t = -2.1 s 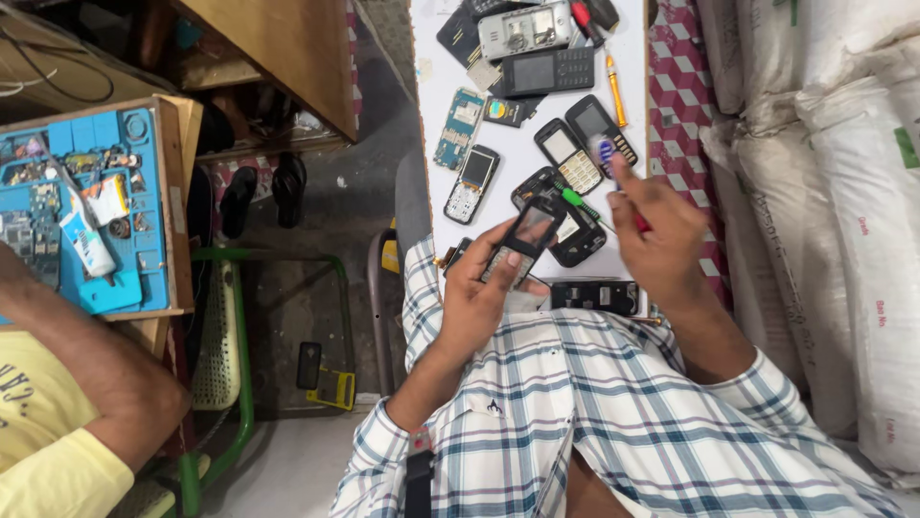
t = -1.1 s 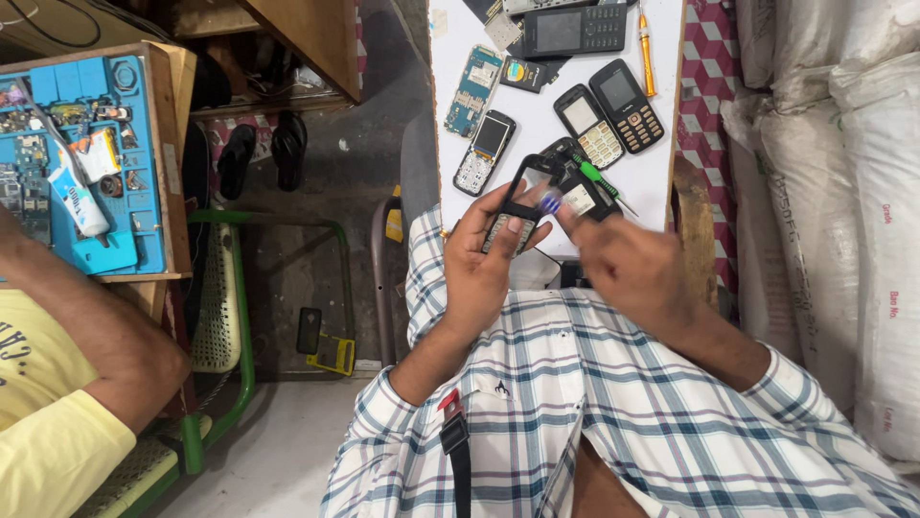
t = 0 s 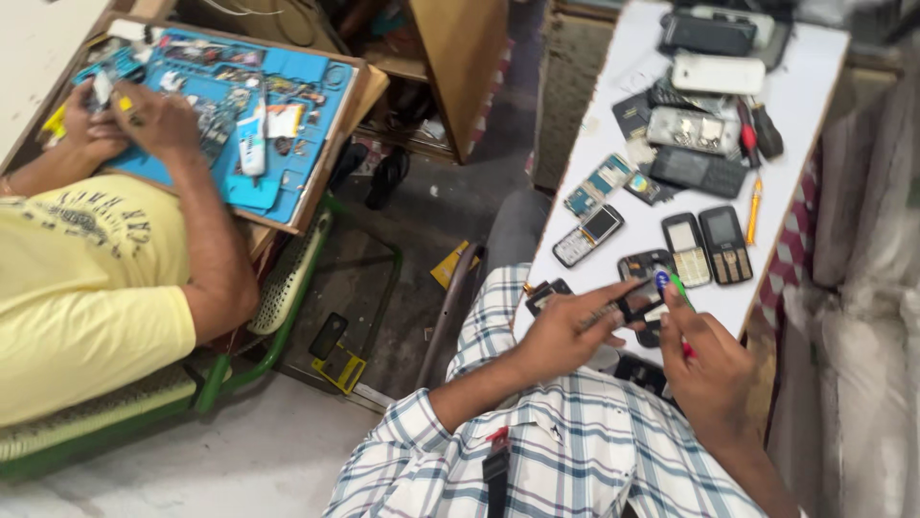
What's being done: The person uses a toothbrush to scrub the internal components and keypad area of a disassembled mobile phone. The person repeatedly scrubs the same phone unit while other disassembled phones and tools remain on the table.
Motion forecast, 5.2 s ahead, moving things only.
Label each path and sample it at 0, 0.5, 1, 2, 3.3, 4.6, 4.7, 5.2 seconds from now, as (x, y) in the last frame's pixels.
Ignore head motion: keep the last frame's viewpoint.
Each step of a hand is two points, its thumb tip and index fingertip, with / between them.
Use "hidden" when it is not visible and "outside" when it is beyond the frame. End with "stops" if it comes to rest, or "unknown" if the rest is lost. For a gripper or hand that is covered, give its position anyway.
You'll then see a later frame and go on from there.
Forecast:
blue, white and pink toothbrush: (673, 309) (664, 320) (676, 324) (709, 294) (648, 337) (682, 314) (631, 334) (649, 326)
black phone faceplate with pale keypad: (618, 307) (608, 294) (623, 321) (629, 317) (618, 295) (609, 272) (610, 272) (619, 277)
left hand: (617, 316)/(635, 277) (606, 306)/(625, 270) (622, 326)/(642, 292) (621, 326)/(634, 297) (615, 309)/(626, 288) (610, 279)/(622, 252) (614, 280)/(627, 255) (622, 287)/(643, 265)
right hand: (663, 320)/(666, 287) (653, 328)/(660, 297) (667, 330)/(675, 299) (695, 323)/(699, 315) (646, 350)/(645, 330) (670, 334)/(671, 315) (649, 349)/(646, 349) (651, 340)/(649, 323)

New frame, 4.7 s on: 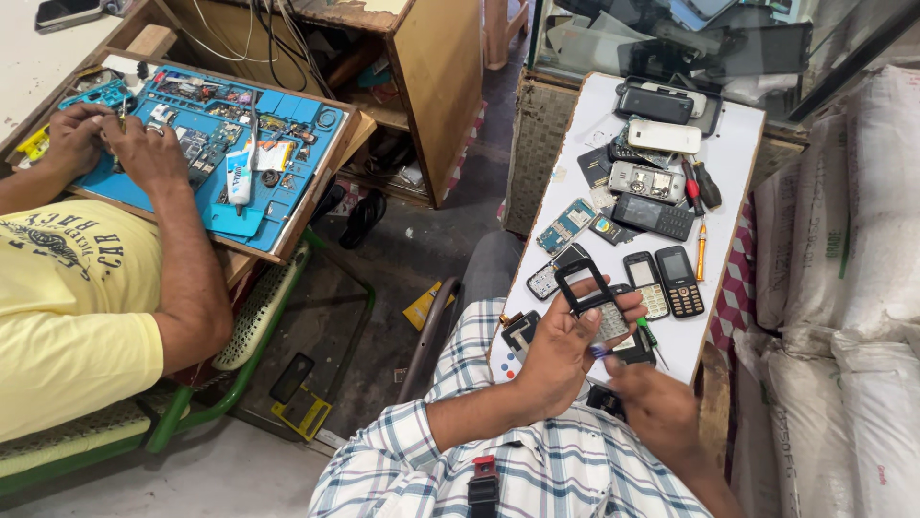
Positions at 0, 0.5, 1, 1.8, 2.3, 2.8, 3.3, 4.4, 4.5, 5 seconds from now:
blue, white and pink toothbrush: (611, 363) (627, 355) (642, 354) (609, 361) (657, 325) (634, 346) (619, 365) (611, 353) (594, 347) (597, 357)
black phone faceplate with pale keypad: (592, 301) (600, 307) (592, 307) (588, 305) (588, 307) (592, 317) (548, 278) (580, 296) (584, 299) (580, 305)
left hand: (596, 307)/(607, 286) (602, 314)/(621, 296) (596, 312)/(617, 295) (595, 309)/(611, 295) (591, 317)/(609, 303) (599, 329)/(615, 317) (557, 289)/(572, 278) (556, 284)/(587, 271) (559, 286)/(592, 276) (564, 291)/(588, 291)
right hand: (628, 377)/(625, 377) (628, 369)/(627, 352) (634, 364)/(632, 353) (632, 370)/(634, 378) (660, 339)/(662, 316) (636, 361)/(637, 336) (629, 392)/(617, 360) (615, 378)/(614, 342) (604, 369)/(597, 338) (612, 384)/(599, 348)

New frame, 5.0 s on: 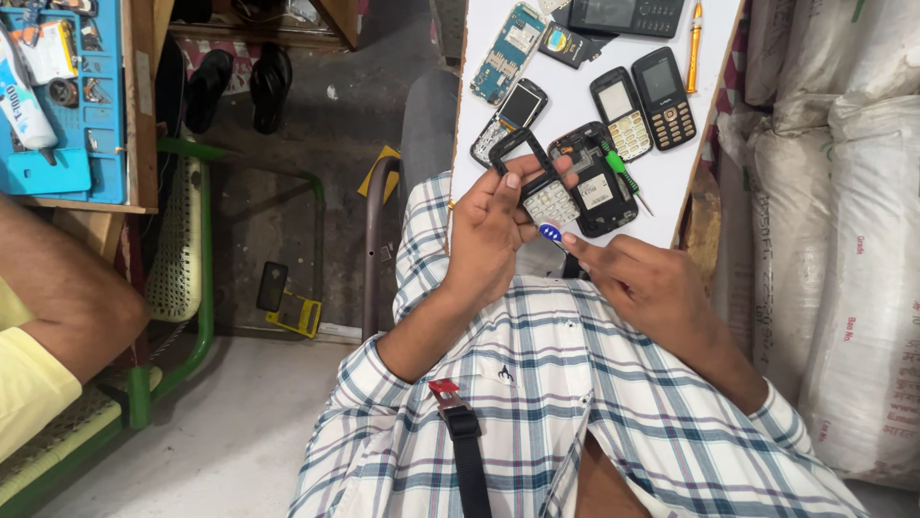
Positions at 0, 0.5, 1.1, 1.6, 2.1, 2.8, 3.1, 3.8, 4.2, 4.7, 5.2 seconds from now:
blue, white and pink toothbrush: (565, 243) (574, 253) (624, 230) (646, 215) (610, 214) (580, 220) (572, 210) (609, 234) (601, 238) (601, 239) (600, 247)
black phone faceplate with pale keypad: (535, 181) (508, 171) (538, 216) (602, 208) (570, 217) (544, 219) (545, 207) (523, 198) stops
grey display panel with flex cable: (538, 259) (538, 259) (538, 259) (538, 259) (518, 216) (500, 221) (473, 212) (487, 215) (491, 213) (495, 216) (477, 218)
black keypad phone with open back: (576, 268) (576, 268) (576, 268) (576, 268) (576, 268) (576, 268) (576, 268) (576, 268) (576, 268) (576, 268) (599, 259)
left hand: (510, 171)/(542, 160) (492, 164)/(521, 148) (530, 201)/(536, 189) (486, 190)/(478, 170) (477, 213)/(456, 181) (452, 207)/(438, 190) (427, 193)/(428, 179) (449, 184)/(454, 173) (465, 175)/(469, 160) (485, 178)/(457, 155) (518, 191)/(503, 168)
right hand: (588, 269)/(565, 233) (601, 279)/(575, 251) (606, 247)/(600, 238) (616, 234)/(629, 218) (596, 228)/(608, 205) (574, 230)/(578, 211) (564, 222)/(575, 204) (592, 254)/(610, 225) (596, 275)/(604, 232) (599, 268)/(611, 234) (605, 277)/(615, 235)

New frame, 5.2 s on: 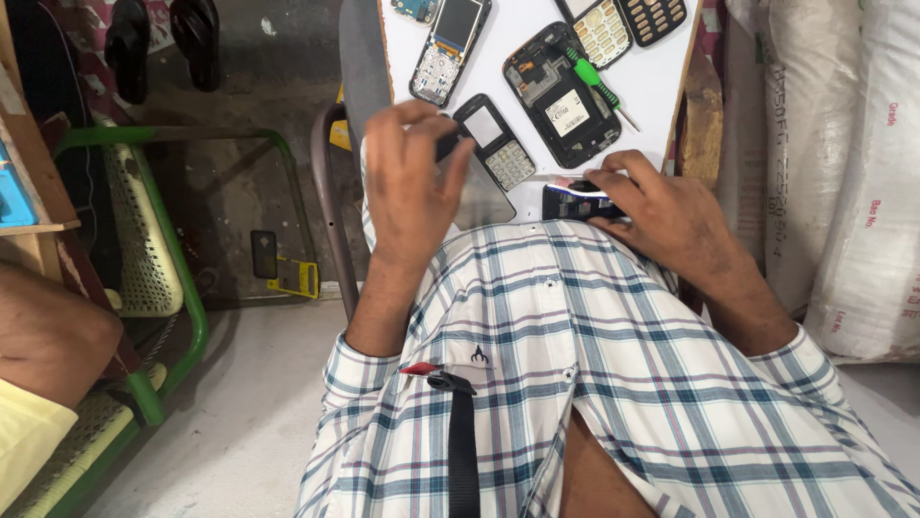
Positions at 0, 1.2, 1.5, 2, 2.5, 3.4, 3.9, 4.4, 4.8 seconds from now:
blue, white and pink toothbrush: (581, 191) (602, 212) (615, 170) (659, 137) (627, 140) (614, 180) (574, 210) (623, 171) (618, 172)
black keypad phone with open back: (582, 204) (596, 237) (580, 255) (651, 235) (492, 357) outside (503, 507) outside outside
left hand: (473, 146)/(448, 124) (554, 223)/(556, 174) (541, 197)/(543, 167) (548, 195)/(541, 170) (528, 197)/(539, 129) (568, 236)/(561, 160) (572, 237)/(567, 156) (578, 244)/(584, 167) (564, 247)/(585, 181)
right hand: (591, 225)/(597, 176) (611, 216)/(611, 194) (593, 190)/(596, 158) (613, 169)/(607, 141) (623, 156)/(623, 95) (628, 190)/(617, 136) (587, 221)/(584, 186) (619, 186)/(620, 138) (615, 186)/(617, 145)

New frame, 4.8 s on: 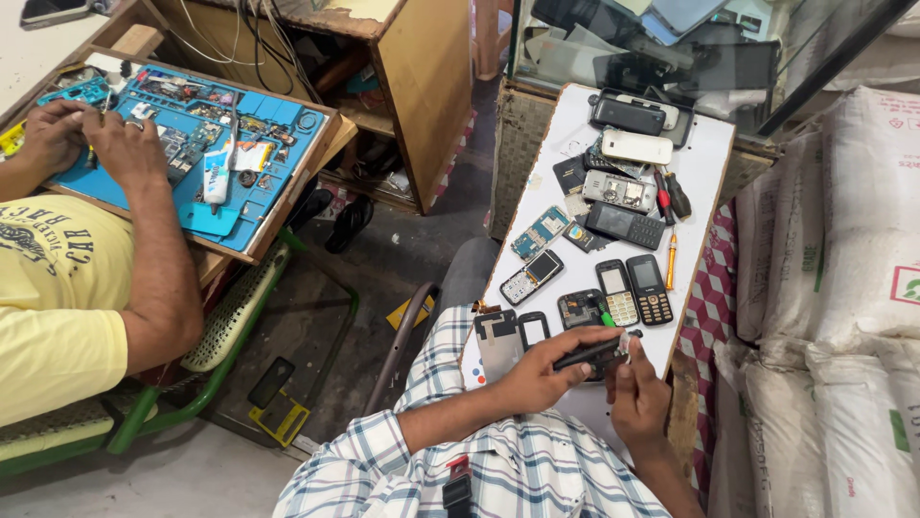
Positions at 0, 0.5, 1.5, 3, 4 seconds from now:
blue, white and pink toothbrush: (627, 358) (602, 366) (616, 361) (589, 364) (594, 360)
black keypad phone with open back: (594, 351) (600, 347) (594, 353) (583, 334) (585, 332)
left hand: (587, 373)/(614, 333) (591, 368)/(613, 334) (595, 377)/(614, 333) (579, 346)/(587, 309) (576, 338)/(576, 305)
right hand: (622, 370)/(631, 338) (608, 376)/(612, 348) (613, 368)/(607, 365) (586, 377)/(583, 345) (603, 371)/(595, 338)

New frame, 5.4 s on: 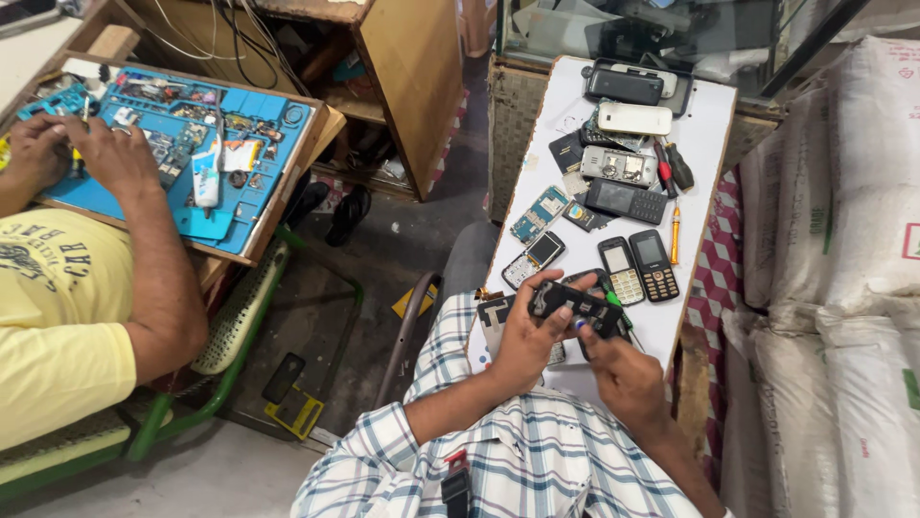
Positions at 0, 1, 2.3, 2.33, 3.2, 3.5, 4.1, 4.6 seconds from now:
blue, white and pink toothbrush: (585, 340) (575, 341) (570, 354) (566, 361) (562, 363) (568, 358) (578, 336) (592, 341)
black keypad phone with open back: (575, 308) (555, 314) (538, 307) (538, 307) (548, 310) (545, 309) (556, 315) (562, 321)
left hand: (564, 306)/(558, 276) (546, 294)/(572, 288) (517, 287)/(547, 273) (518, 286)/(547, 274) (531, 286)/(564, 282) (523, 286)/(558, 278) (540, 296)/(571, 287) (551, 299)/(580, 294)
right hand: (597, 352)/(586, 327) (584, 358)/(572, 330) (573, 363)/(564, 354) (571, 368)/(559, 355) (562, 377)/(554, 354) (569, 370)/(556, 343) (586, 351)/(579, 326) (599, 351)/(588, 325)

